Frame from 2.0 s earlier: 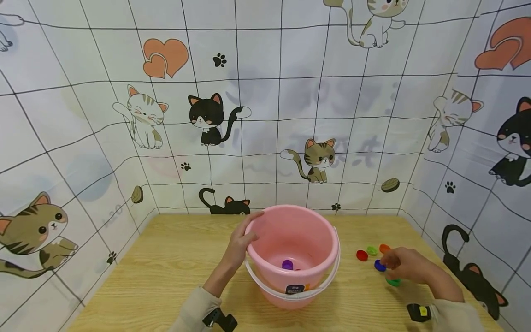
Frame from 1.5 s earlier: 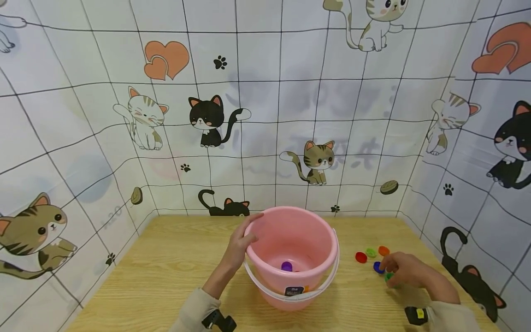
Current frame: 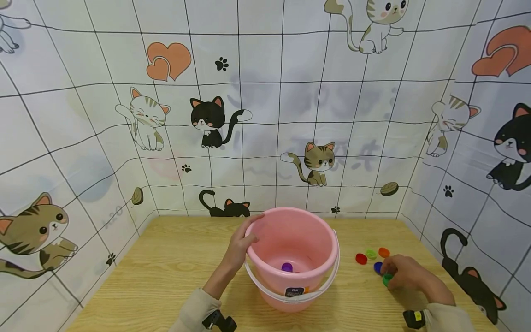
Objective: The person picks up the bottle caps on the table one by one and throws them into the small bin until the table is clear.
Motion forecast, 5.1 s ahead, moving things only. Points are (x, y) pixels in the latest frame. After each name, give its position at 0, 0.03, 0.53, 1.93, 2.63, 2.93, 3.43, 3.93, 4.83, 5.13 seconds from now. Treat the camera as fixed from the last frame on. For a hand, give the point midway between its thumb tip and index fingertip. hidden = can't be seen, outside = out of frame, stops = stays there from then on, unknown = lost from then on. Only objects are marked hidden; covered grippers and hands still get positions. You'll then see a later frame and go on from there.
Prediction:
dark green bottle cap: (388, 279) (388, 280) (387, 277) (387, 268) (386, 261) (386, 260) (385, 258) (384, 255) (382, 251) (380, 248)
right hand: (389, 281) (389, 280) (390, 277) (387, 269) (385, 264) (384, 262) (383, 259) (383, 257) (380, 254) (378, 252)

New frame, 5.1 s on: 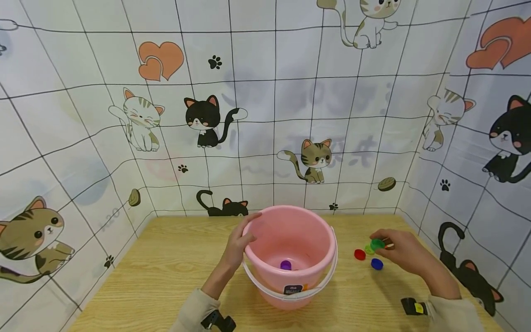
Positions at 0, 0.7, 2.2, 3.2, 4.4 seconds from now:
dark green bottle cap: (377, 244) (364, 238) (338, 214) (323, 208) (312, 207)
right hand: (376, 248) (362, 241) (337, 217) (322, 212) (311, 212)

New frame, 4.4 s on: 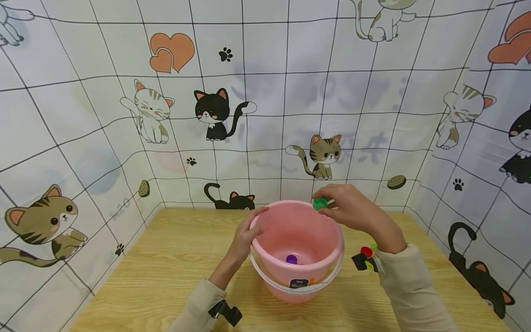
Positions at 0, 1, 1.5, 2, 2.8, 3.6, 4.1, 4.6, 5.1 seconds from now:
dark green bottle cap: (320, 203) (311, 199) (306, 198) (300, 199) (298, 201) (297, 202) (298, 201) (299, 261) hidden
right hand: (319, 208) (311, 202) (306, 202) (300, 202) stops

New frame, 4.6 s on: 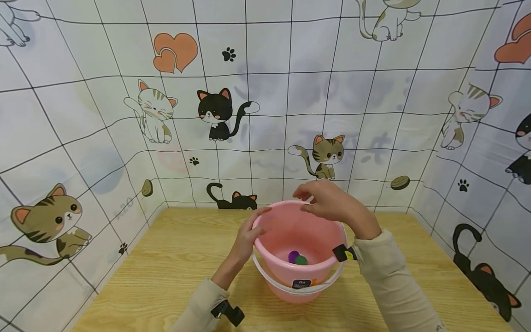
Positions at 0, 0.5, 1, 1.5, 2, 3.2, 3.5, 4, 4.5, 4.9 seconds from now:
right hand: (301, 203) (303, 204) (324, 205) (343, 211) (366, 228) (386, 248) (386, 250) (386, 252) (385, 256) (386, 257)

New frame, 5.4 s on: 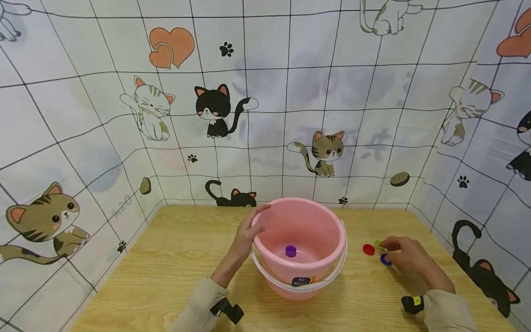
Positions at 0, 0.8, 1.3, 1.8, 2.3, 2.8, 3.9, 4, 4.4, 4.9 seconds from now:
blue bottle cap: (386, 259) (386, 258) (386, 258) (386, 257) (386, 254) (386, 251) (383, 245) (383, 244) (381, 240) (379, 237)
right hand: (387, 252) (386, 258) (386, 258) (386, 257) (386, 254) (386, 252) (383, 246) (382, 245) (381, 242) (379, 239)

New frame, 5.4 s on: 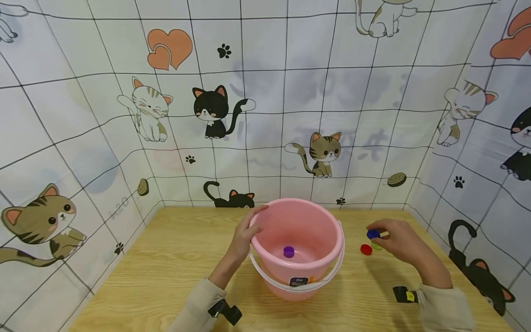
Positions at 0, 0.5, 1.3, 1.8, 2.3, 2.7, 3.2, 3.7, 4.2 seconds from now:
blue bottle cap: (373, 234) (364, 228) (350, 215) (341, 206) (324, 199) (316, 197) (310, 196) (304, 197) (301, 198)
right hand: (373, 237) (363, 231) (348, 217) (340, 208) (324, 203) (316, 200) (309, 199) (304, 202) (300, 201)

